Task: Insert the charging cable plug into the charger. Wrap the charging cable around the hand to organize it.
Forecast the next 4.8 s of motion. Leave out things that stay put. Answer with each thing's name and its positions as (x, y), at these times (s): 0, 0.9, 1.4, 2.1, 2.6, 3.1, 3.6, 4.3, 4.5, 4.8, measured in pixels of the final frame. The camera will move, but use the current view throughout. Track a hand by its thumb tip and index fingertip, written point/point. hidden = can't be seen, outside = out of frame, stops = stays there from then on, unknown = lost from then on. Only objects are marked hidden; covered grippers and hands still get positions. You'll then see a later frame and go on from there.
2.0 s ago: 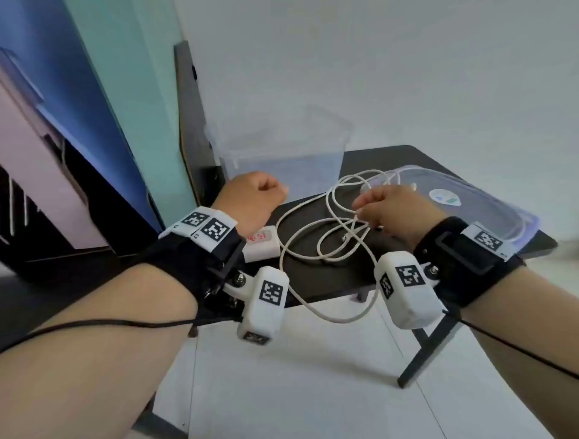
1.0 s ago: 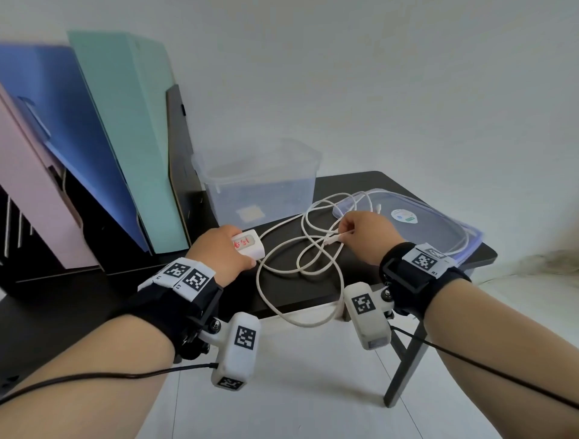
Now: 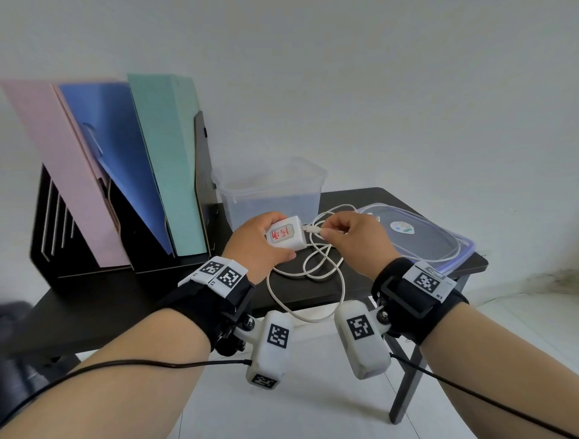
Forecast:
white charger plug: (287, 234) (282, 235) (278, 234) (273, 200) (244, 182) (182, 146) (236, 183) (251, 180) (232, 164) (200, 156)
white charging cable: (317, 256) (313, 259) (312, 260) (303, 264) (284, 248) (289, 258) (290, 247) (271, 241) (268, 234) (250, 224)
left hand: (296, 252)/(289, 219) (285, 252)/(289, 225) (282, 250)/(287, 224) (284, 226)/(261, 209) (265, 205)/(259, 195) (207, 175)/(194, 158) (264, 220)/(238, 185) (275, 209)/(263, 183) (257, 193)/(252, 178) (235, 179)/(226, 171)
right hand: (324, 228)/(321, 233) (320, 228)/(322, 240) (314, 229)/(316, 238) (297, 227)/(294, 244) (278, 251)/(273, 246) (319, 227)/(314, 238) (286, 182)/(293, 196) (263, 173)/(266, 181) (261, 199)/(259, 199) (262, 221)/(252, 201)

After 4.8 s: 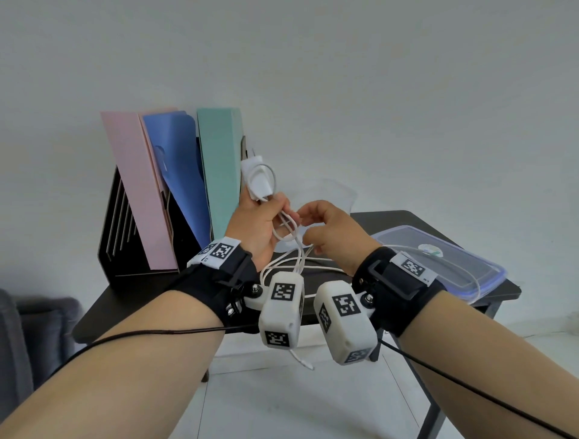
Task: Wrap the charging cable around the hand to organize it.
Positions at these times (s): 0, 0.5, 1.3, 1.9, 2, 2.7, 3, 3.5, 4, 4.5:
white charger plug: (257, 177) (209, 150) (210, 166) (270, 198) (272, 199) (258, 191) (245, 174) (221, 169) (225, 159) (214, 174)
white charging cable: (291, 237) (259, 198) (292, 263) (283, 246) (280, 246) (268, 243) (257, 216) (228, 196) (239, 189) (222, 196)
left hand: (281, 197)/(275, 190) (244, 162)/(247, 166) (234, 191)/(228, 193) (284, 221)/(280, 218) (292, 227)/(283, 221) (279, 213)/(276, 215) (271, 192)/(262, 201) (246, 184)/(240, 197) (252, 172)/(245, 191) (240, 189)/(233, 201)
right hand: (302, 235)/(295, 217) (279, 280)/(277, 271) (320, 211)/(316, 216) (296, 194)/(293, 195) (296, 194)/(296, 193) (290, 224)/(289, 212) (265, 292)/(261, 286) (319, 282)/(314, 282) (260, 314)/(266, 316) (323, 263)/(321, 266)

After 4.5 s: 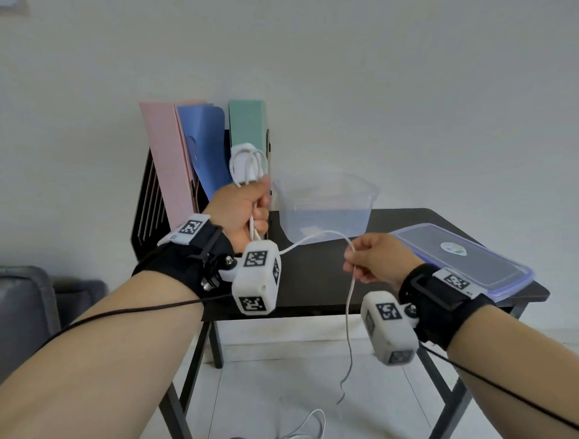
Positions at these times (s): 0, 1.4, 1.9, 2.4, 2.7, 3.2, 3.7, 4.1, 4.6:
white charger plug: (246, 163) (274, 166) (229, 144) (253, 173) (273, 195) (298, 197) (284, 189) (264, 161) (225, 155)
white charging cable: (252, 186) (291, 202) (260, 194) (259, 195) (273, 218) (300, 222) (289, 216) (276, 187) (237, 179)
left hand: (270, 178)/(264, 190) (300, 200)/(291, 189) (260, 167)/(252, 171) (278, 198)/(265, 201) (302, 211)/(279, 219) (324, 239)/(308, 200) (304, 216)/(303, 216) (288, 180)/(285, 187) (251, 175)/(246, 182)
right hand: (347, 255)/(344, 258) (312, 252)/(310, 223) (319, 293)/(316, 289) (334, 258)/(336, 263) (339, 223)/(339, 230) (323, 189)/(321, 194) (316, 219)/(313, 208) (298, 279)/(294, 280) (322, 264)/(322, 259)

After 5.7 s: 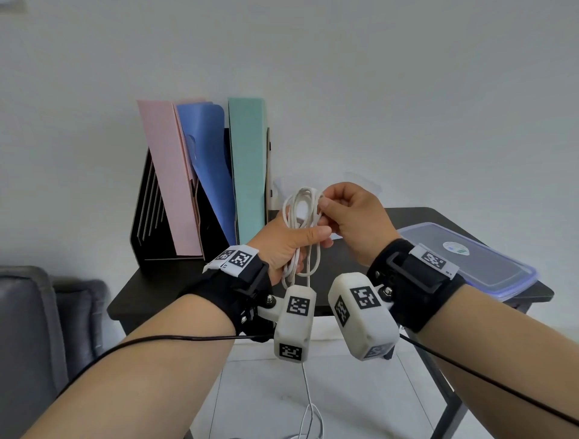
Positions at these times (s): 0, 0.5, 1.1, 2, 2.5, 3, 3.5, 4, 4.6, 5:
white charger plug: (304, 205) (301, 199) (267, 162) (262, 189) (288, 196) (295, 198) (280, 189) (296, 196) (291, 179) (259, 159)
white charging cable: (303, 226) (298, 227) (272, 185) (266, 211) (290, 223) (292, 226) (284, 218) (296, 230) (294, 213) (266, 182)
left hand: (328, 233)/(329, 225) (311, 230)/(315, 222) (286, 182)/(281, 183) (283, 211)/(279, 204) (309, 199)/(297, 200) (318, 222)/(300, 199) (304, 225)/(288, 201) (318, 238)/(313, 208) (308, 216)/(301, 204) (280, 187)/(270, 180)
right hand: (319, 200)/(319, 202) (323, 203)/(323, 194) (299, 295)/(298, 291) (338, 225)/(342, 226) (319, 218)/(332, 210) (310, 230)/(333, 222) (316, 251)/(322, 248) (320, 207)/(327, 212) (318, 239)/(310, 225) (311, 282)/(311, 282)

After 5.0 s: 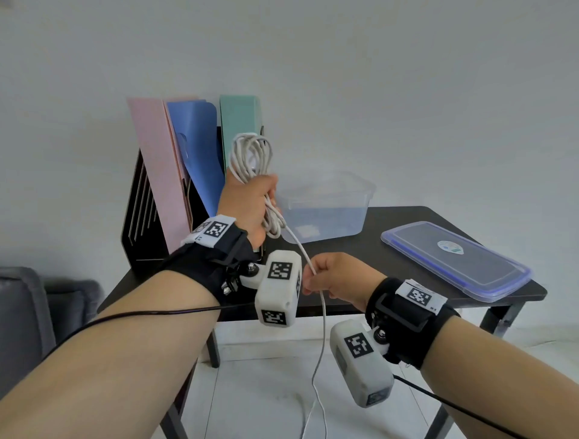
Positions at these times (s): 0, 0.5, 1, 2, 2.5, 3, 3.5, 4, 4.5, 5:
white charger plug: (251, 158) (235, 170) (285, 193) (307, 197) (273, 177) (249, 172) (231, 180) (256, 188) (282, 197) (299, 207)
white charging cable: (258, 181) (241, 189) (290, 218) (299, 230) (282, 205) (259, 191) (240, 204) (279, 231) (276, 229) (290, 238)
left hand: (272, 187)/(262, 180) (256, 197)/(245, 189) (305, 206)/(290, 200) (320, 238)/(320, 213) (297, 205)/(286, 197) (278, 190)/(266, 186) (255, 203)/(237, 186) (300, 216)/(286, 205) (290, 236)/(284, 212) (306, 246)/(304, 216)
right hand: (305, 282)/(304, 283) (348, 233)/(350, 239) (330, 199)/(331, 206) (310, 202)/(319, 200) (311, 274)/(298, 262) (301, 303)/(302, 302) (322, 259)/(320, 260) (305, 225)/(318, 222) (307, 259)/(314, 261) (312, 220)/(313, 225)

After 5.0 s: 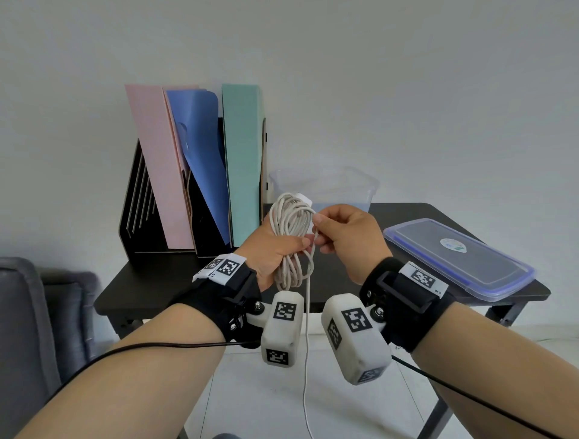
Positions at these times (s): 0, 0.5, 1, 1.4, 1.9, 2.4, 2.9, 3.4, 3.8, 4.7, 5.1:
white charger plug: (302, 201) (300, 195) (285, 188) (273, 183) (257, 176) (296, 183) (275, 182) (275, 182) (284, 214) (304, 283) (303, 268)
white charging cable: (292, 233) (292, 228) (271, 205) (278, 207) (277, 208) (302, 226) (289, 217) (292, 212) (297, 217) (311, 231) (309, 234)
left hand: (308, 242)/(307, 211) (307, 236)/(303, 213) (278, 197)/(281, 205) (266, 182)/(279, 191) (280, 186)/(257, 191) (293, 200)/(312, 213) (273, 190)/(298, 201) (279, 192)/(320, 209) (296, 200)/(316, 207) (319, 267)/(302, 202) (311, 248)/(301, 228)
right hand: (315, 215)/(316, 220) (317, 217)/(315, 225) (301, 259)/(290, 266) (300, 279)/(306, 286) (292, 227)/(296, 245) (322, 212)/(323, 221) (309, 246)/(295, 246) (309, 218)/(308, 219) (319, 219)/(321, 226) (326, 224)/(329, 233) (325, 226)/(328, 238)

